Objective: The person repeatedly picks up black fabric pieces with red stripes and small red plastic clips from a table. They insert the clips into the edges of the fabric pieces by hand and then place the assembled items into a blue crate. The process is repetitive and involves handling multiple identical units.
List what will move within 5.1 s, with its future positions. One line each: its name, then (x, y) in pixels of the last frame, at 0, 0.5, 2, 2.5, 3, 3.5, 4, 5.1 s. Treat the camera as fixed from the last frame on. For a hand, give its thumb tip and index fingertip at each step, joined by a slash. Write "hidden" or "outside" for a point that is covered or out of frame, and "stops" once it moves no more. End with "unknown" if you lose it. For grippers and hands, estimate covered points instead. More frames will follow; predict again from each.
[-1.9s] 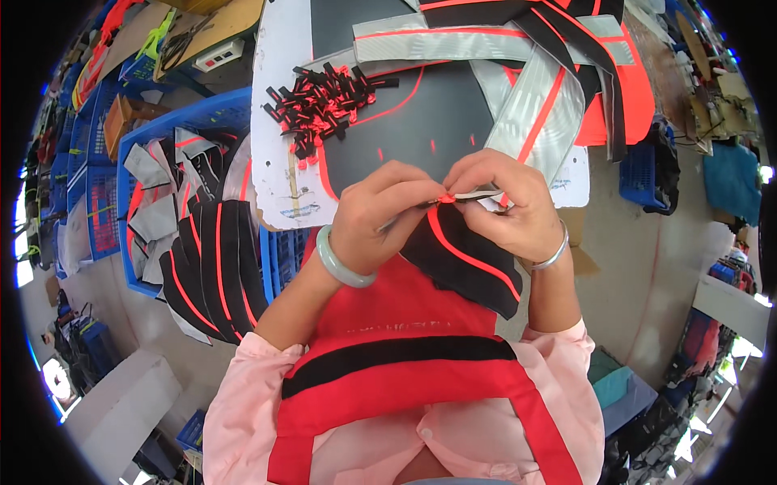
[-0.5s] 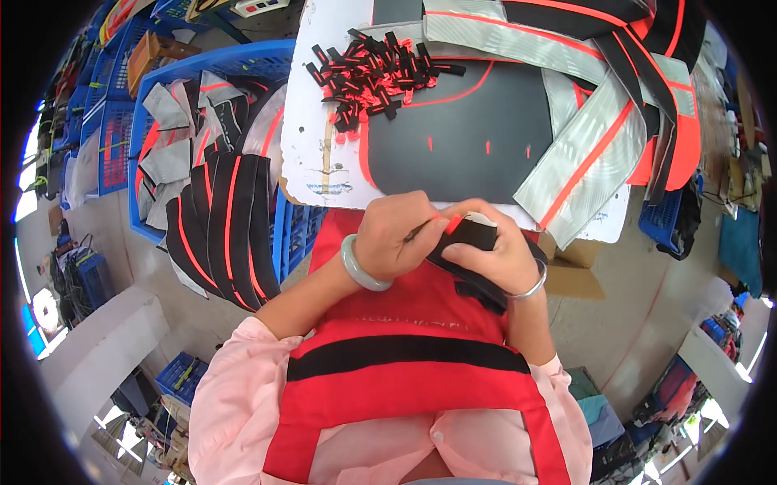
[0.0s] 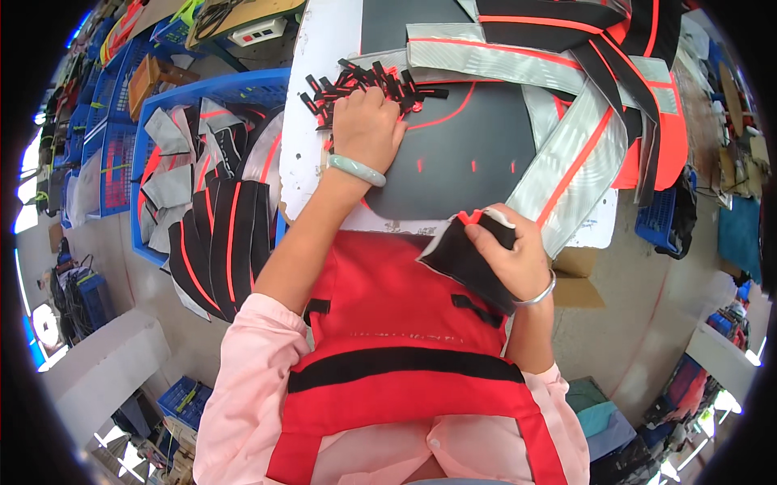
black and silver fabric strip with red zipper: (471, 257) (460, 246) (467, 252) (493, 255) (512, 269) (501, 273) (497, 267) (508, 280)
small red clip with black pull tab: hidden (418, 169) (445, 202) (477, 207) (496, 212) (488, 226) (493, 235) (500, 260)
left hand: (402, 127)/(394, 114) (418, 170)/(430, 168) (444, 212)/(447, 197) (469, 218)/(477, 200) (486, 216)/(502, 197) (470, 228)/(497, 215) (475, 232)/(504, 221) (491, 273)/(501, 252)
right hand: (470, 234)/(473, 219) (455, 217)/(466, 208) (460, 218)/(471, 216) (491, 222)/(499, 209) (512, 235)/(513, 217) (497, 254)/(509, 248) (502, 253)/(511, 251) (496, 268)/(500, 251)

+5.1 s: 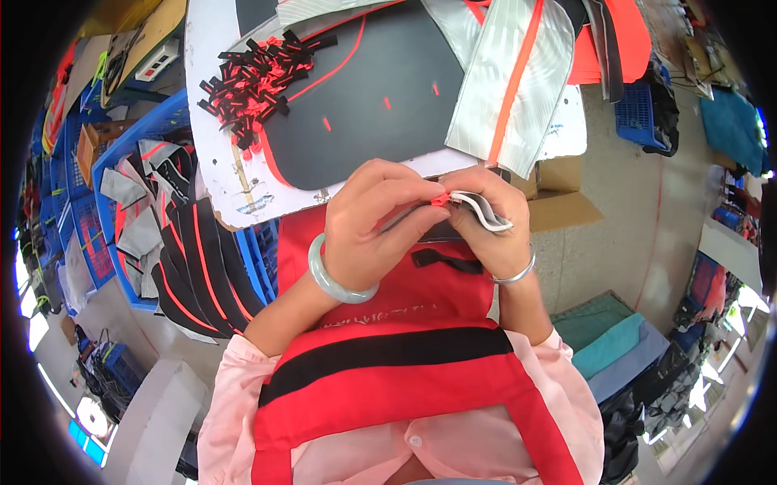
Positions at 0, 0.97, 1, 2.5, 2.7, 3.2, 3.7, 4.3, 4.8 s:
black and silver fabric strip with red zipper: (459, 221) (456, 228) (455, 229) (425, 160) (424, 171) (375, 193) (304, 266) (234, 271) (236, 262)
small red clip with black pull tab: (439, 200) (446, 208) (446, 209) (377, 148) (362, 151) (420, 207) (307, 267) hidden hidden
left hand: (435, 218)/(435, 190) (439, 216)/(442, 200) (441, 216)/(443, 201) (366, 150)/(366, 149) (360, 158)/(358, 171) (298, 175)/(306, 183) (209, 291)/(217, 286) (255, 381)/(257, 374) (239, 267)/(224, 263)
right hand: (444, 210)/(440, 188) (450, 213)/(447, 199) (450, 213)/(447, 199) (380, 165)/(401, 179) (370, 154)/(390, 171) (424, 216)/(440, 235) (374, 248)/(392, 254) (380, 221)/(390, 218) (385, 216)/(391, 213)

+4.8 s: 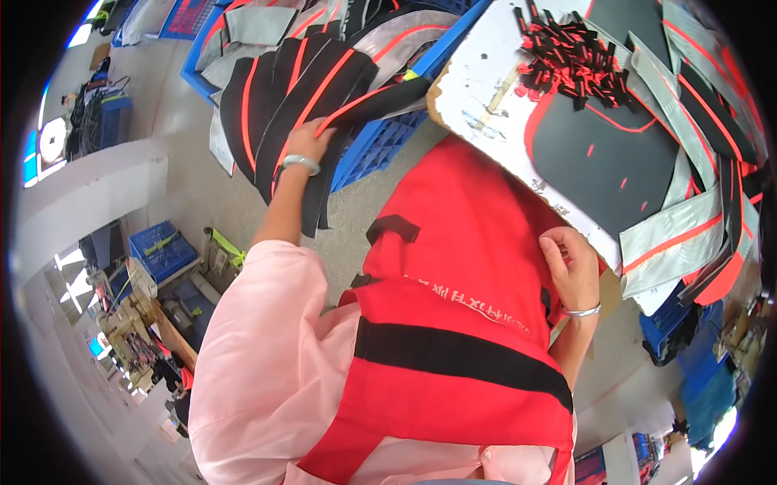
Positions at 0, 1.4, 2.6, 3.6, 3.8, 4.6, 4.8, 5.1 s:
black and silver fabric strip with red zipper: (330, 124) (361, 107) stops
black and silver fabric strip with red zipper: (680, 240) (723, 283) (612, 323) (539, 265) (515, 237) (587, 292) stops
left hand: (335, 132)/(323, 114) (654, 212)/(648, 229) (608, 306)/(623, 302) (565, 256)/(580, 253) (511, 186)/(510, 182) (523, 191)/(509, 192) (516, 193)/(504, 188) (521, 203)/(506, 194)
right hand: (547, 240)/(549, 241) (692, 307)/(718, 283) (634, 324)/(640, 320) (589, 320)/(573, 323) (559, 300)/(539, 286) (615, 351)/(625, 348) (611, 346)/(625, 341) (613, 347)/(628, 340)

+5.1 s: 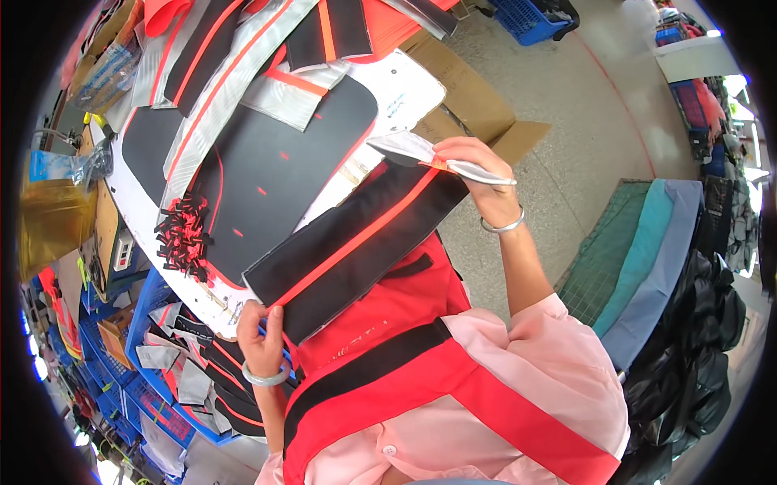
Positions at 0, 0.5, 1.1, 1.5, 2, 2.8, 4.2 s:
black and silver fabric strip with red zipper: (367, 230) (365, 250) (337, 289) (336, 274) (323, 254) (314, 264) (513, 127)
left hand: (279, 307)/(270, 321) (325, 241)/(286, 211) (336, 262)/(317, 256) (323, 258)/(311, 260) (292, 239)/(289, 237) (264, 249)/(259, 249) (176, 233)/(178, 225)
right hand: (456, 170)/(440, 155) (368, 193)/(360, 190) (333, 244)/(323, 238) (316, 246)/(312, 246) (316, 241)/(304, 221) (305, 246)/(304, 237) (638, 82)/(640, 65)

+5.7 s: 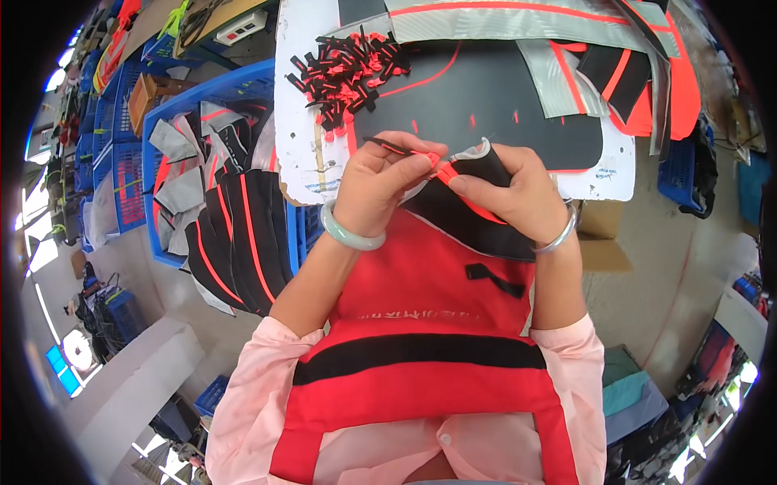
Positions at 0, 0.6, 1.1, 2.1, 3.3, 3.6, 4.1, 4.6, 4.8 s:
black and silver fabric strip with red zipper: (474, 206) (478, 221) (481, 223) (504, 242) (526, 261) (528, 274) (527, 266) (514, 257) (514, 245)
small red clip with black pull tab: (419, 155) (433, 180) (460, 189) (504, 220) (523, 240) (524, 252) (523, 246) (517, 229) (513, 218)
left hand: (423, 159)/(425, 142) (423, 188)/(438, 177) (446, 198)/(455, 169) (477, 209)/(515, 199) (512, 245)/(522, 230) (515, 256)/(522, 240) (515, 255)/(523, 241) (507, 237)/(512, 224) (500, 219)/(507, 204)
right hand: (458, 180)/(456, 165) (456, 188)/(452, 178) (469, 201)/(481, 189) (514, 227)/(523, 208) (521, 245)/(524, 228) (522, 252)/(522, 235) (523, 250)/(524, 235) (520, 245)/(518, 222) (538, 218)/(551, 200)

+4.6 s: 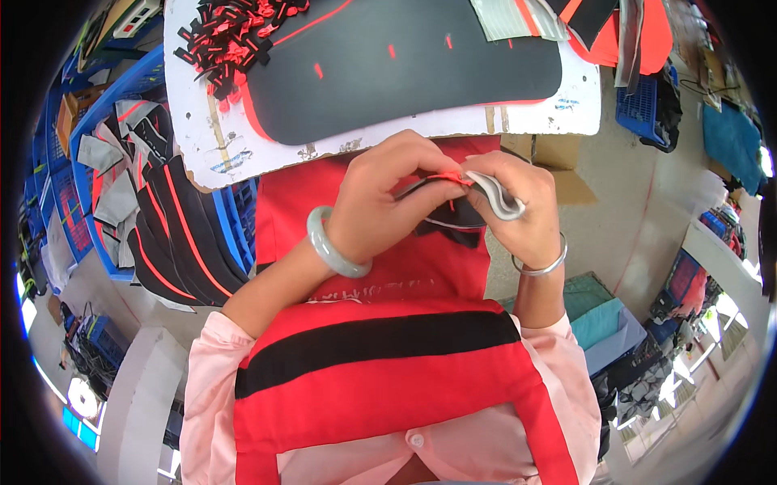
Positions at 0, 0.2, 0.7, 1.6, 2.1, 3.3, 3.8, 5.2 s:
black and silver fabric strip with red zipper: (464, 204) (463, 189) (431, 135) (181, 275) (204, 231) stops
black and silver fabric strip with red zipper: (630, 24) (630, 24) (630, 24) (630, 24) (630, 24) hidden (545, 44) (417, 240)
small red clip with black pull tab: (461, 179) (454, 165) (442, 144) hidden hidden hidden hidden hidden
left hand: (449, 190)/(454, 174) (437, 168)/(445, 149) (380, 123)/(382, 107) (188, 373)/(188, 365) (242, 318)/(238, 330) (423, 95)/(460, 108) (501, 6)/(502, 3) (412, 203)/(406, 192)
right hand: (467, 196)/(462, 170) (488, 163)/(503, 140) (447, 159)/(467, 160) (343, 212)/(320, 180) (368, 192)/(357, 172) (716, 98)/(719, 63) (501, 234)/(512, 197) (428, 194)/(424, 190)

